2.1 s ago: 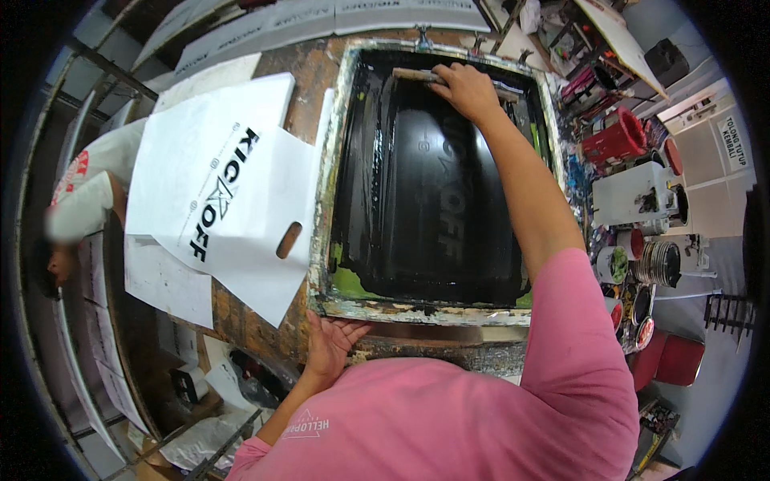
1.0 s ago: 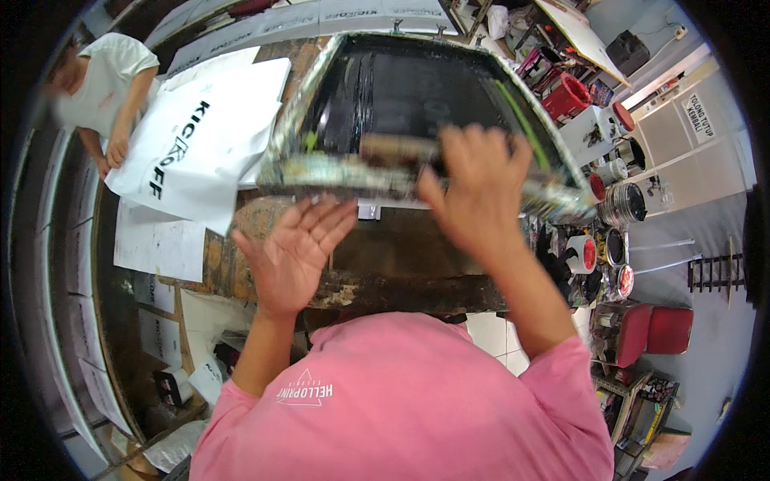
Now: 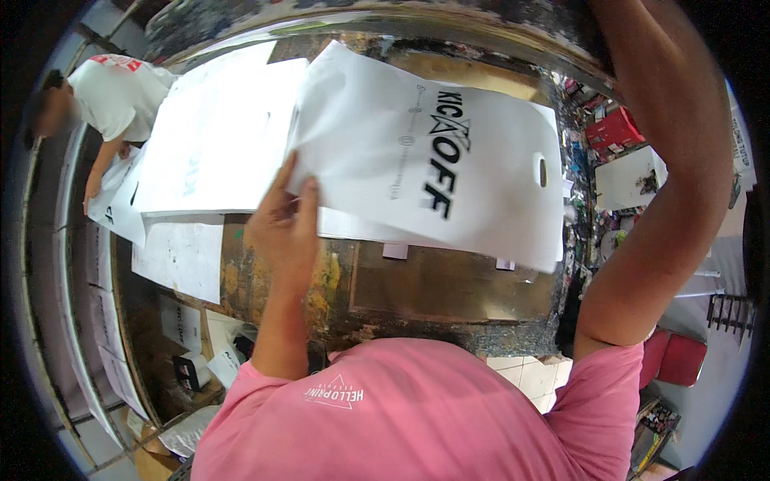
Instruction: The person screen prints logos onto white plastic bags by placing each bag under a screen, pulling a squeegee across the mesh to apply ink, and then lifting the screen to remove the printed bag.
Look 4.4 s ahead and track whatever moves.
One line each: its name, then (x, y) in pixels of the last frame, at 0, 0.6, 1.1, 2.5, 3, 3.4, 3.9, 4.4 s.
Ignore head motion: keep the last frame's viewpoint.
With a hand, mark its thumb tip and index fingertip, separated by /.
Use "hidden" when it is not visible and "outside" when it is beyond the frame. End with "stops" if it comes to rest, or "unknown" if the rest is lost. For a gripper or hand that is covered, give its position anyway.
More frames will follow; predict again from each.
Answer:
ink-stained screen printing frame: (383, 48) (360, 34) (443, 162) (468, 165) (428, 53) (416, 23) outside (421, 2)
wooden squeegee: hidden (528, 12) (441, 270) (477, 244) (515, 4) outside outside outside
white plastic KICKOFF bag: (427, 162) (232, 172) (168, 192) (168, 192) (168, 192) (168, 192) (168, 192) hidden
white plastic KICKOFF bag: (361, 228) (361, 228) (361, 228) hidden (448, 166) stops
left hand: (309, 181)/(289, 155) (197, 193)/(169, 172) (321, 274)/(360, 263) (240, 297)/(324, 265) (405, 260)/(364, 212) (410, 214)/(367, 166) (346, 187)/(316, 169) (322, 174)/(313, 166)

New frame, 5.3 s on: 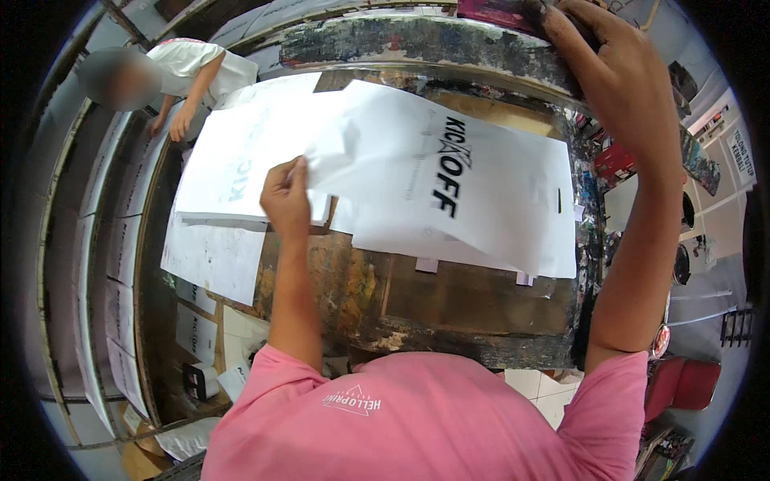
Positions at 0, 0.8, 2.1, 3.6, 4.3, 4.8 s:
ink-stained screen printing frame: (445, 46) (507, 79) (485, 90) (482, 195) (493, 181) (465, 84)
wooden squeegee: (529, 14) hidden hidden (487, 273) (509, 193) (521, 158)
white plastic KICKOFF bag: (439, 174) (284, 169) (284, 169) hidden hidden hidden
white plastic KICKOFF bag: (391, 240) (391, 240) (391, 240) (391, 240) (391, 240) (481, 194)
left hand: (306, 156)/(305, 155) (390, 243)/(382, 199) (473, 264)/(447, 196) (322, 278)/(378, 276) (325, 275)/(373, 228) (443, 235)/(417, 201)
right hand: (560, 6)/(574, 40) outside/(568, 49) (549, 34)/(572, 55) (467, 280)/(477, 262) (501, 210)/(533, 197) (546, 19)/(567, 75)

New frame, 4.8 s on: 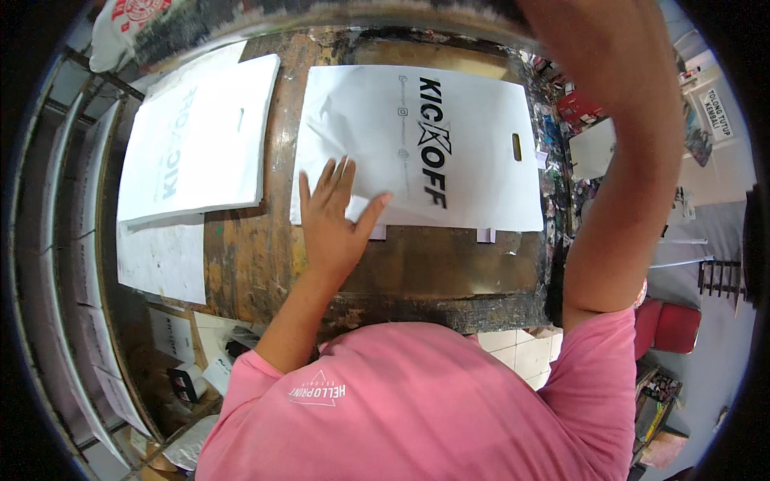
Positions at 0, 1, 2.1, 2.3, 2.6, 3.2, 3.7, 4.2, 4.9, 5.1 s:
ink-stained screen printing frame: (361, 14) (357, 60) (421, 144) (417, 146) (421, 143) (448, 106) (403, 19) (371, 3) outside (377, 51)
wooden squeegee: (457, 101) (476, 8) (432, 55) (432, 46) (436, 125) (445, 45) hidden hidden outside (468, 12)
white plastic KICKOFF bag: (419, 147) (198, 216) (141, 78) (141, 78) (141, 78) (141, 78) hidden hidden hidden hidden
white plastic KICKOFF bag: hidden (305, 114) (305, 114) (305, 114) (305, 114) (305, 114) (417, 149) (424, 135) (233, 140) (229, 58)
left hand: (381, 199)/(346, 165) (204, 187)/(176, 151) (272, 287)/(323, 270) (267, 293)/(314, 274) (270, 281)/(317, 267) (214, 249)/(283, 152) (378, 246)/(332, 202) (347, 159)/(322, 134) (158, 172)/(136, 162) (244, 203)/(236, 135)
right hand: outside (504, 26)/outside (409, 61)/(420, 53) (406, 48)/(418, 42) (411, 133)/(424, 120) (462, 56)/(494, 48) outside unknown

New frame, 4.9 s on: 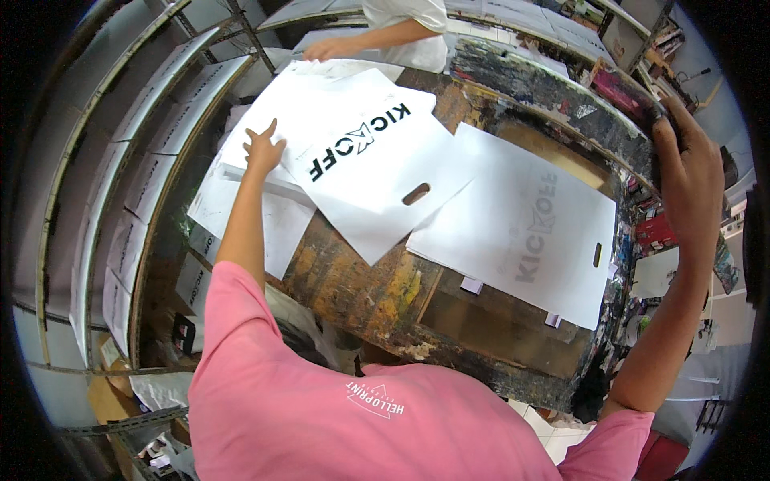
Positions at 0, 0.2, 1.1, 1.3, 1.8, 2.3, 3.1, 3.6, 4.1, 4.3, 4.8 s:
ink-stained screen printing frame: (553, 96) (560, 153) (528, 230) (524, 227) (533, 231) (589, 233) (617, 146) (566, 113) (541, 214) (526, 221) (519, 223)
wooden squeegee: (638, 102) (623, 154) (549, 176) (552, 140) (541, 223) (602, 212) (624, 146) (633, 104) (544, 282) (511, 308) (545, 191)
white plastic KICKOFF bag: (367, 150) (442, 91) (442, 91) (442, 91) (442, 91) (442, 91) hidden hidden hidden hidden hidden
white plastic KICKOFF bag: (520, 222) (520, 222) (520, 222) (520, 222) (520, 222) (520, 222) (554, 215) (427, 193) (354, 159) stops
left hand: (287, 140)/(269, 120) (406, 213)/(407, 153) (365, 291)/(406, 294) (348, 295)/(401, 297) (349, 287)/(407, 294) (331, 214)/(436, 190) (496, 217)/(492, 188) (316, 148)/(311, 126) (379, 260)/(453, 252) (388, 271)/(435, 283) (379, 297)/(424, 297)
right hand: (657, 118)/(666, 98) (632, 175)/(653, 132) (532, 177)/(540, 167) (537, 139)/(544, 134) (522, 222)/(534, 214) (594, 224)/(615, 219) (661, 97)/(664, 114) (657, 131)/(666, 113) (546, 301)/(556, 265) (504, 327)/(513, 301) (536, 195)/(542, 179)

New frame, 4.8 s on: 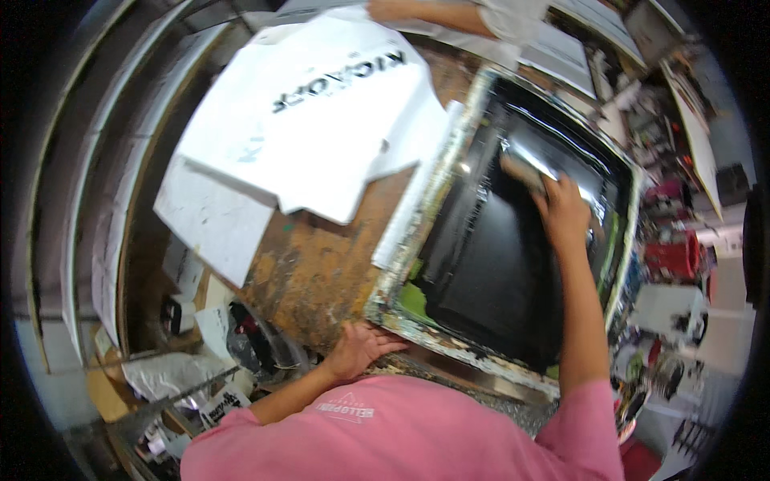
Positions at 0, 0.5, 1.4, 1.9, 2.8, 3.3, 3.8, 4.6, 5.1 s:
ink-stained screen printing frame: (511, 234) (519, 238) (609, 284) (619, 238) (624, 143) (525, 240) (518, 233) (560, 292) (639, 206)
wooden squeegee: (547, 192) (560, 161) hidden hidden (725, 184) (488, 342) (556, 156) (528, 348) hidden
white plastic KICKOFF bag: (409, 198) (409, 198) (409, 198) (531, 251) (317, 178) (421, 60) (421, 60) (421, 60) hidden
white plastic KICKOFF bag: hidden hidden hidden hidden (410, 177) (410, 177) (410, 177) (477, 212) (516, 235)
left hand: (339, 319)/(395, 311) (318, 315)/(381, 321) (445, 316)/(425, 243) (488, 285)/(474, 228) (291, 165)/(281, 120) (335, 296)/(387, 300) (319, 309)/(365, 320) (284, 301)/(362, 304) (445, 318)/(423, 258)
right hand: (536, 197)/(546, 177) (539, 154)/(553, 149) (702, 287)/(687, 297) unknown

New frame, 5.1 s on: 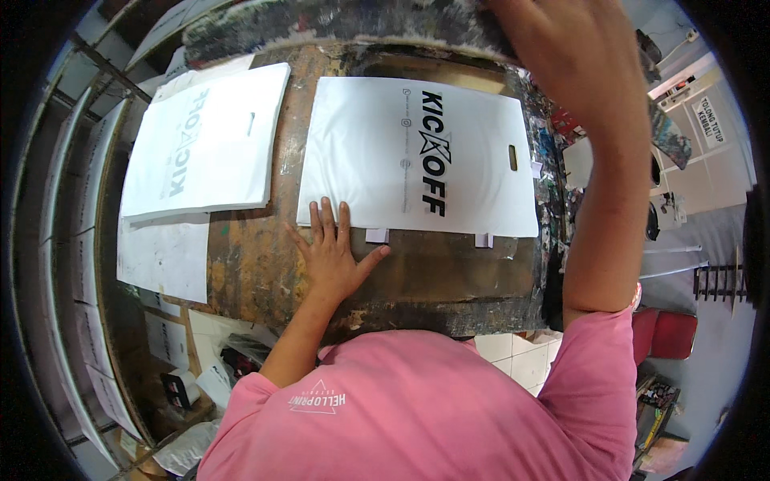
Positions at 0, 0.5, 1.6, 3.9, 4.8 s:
ink-stained screen printing frame: (385, 24) hidden (417, 141) outside (399, 8)
wooden squeegee: hidden hidden (432, 249) hidden outside
white plastic KICKOFF bag: (417, 156) (423, 135) (225, 152) hidden hidden
white plastic KICKOFF bag: hidden (402, 199) (402, 199) (406, 140) (218, 148)
left hand: (382, 249)/(340, 205) (334, 159)/(322, 133) (281, 259)/(333, 254) (387, 204)/(353, 168) (191, 136)/(172, 120)

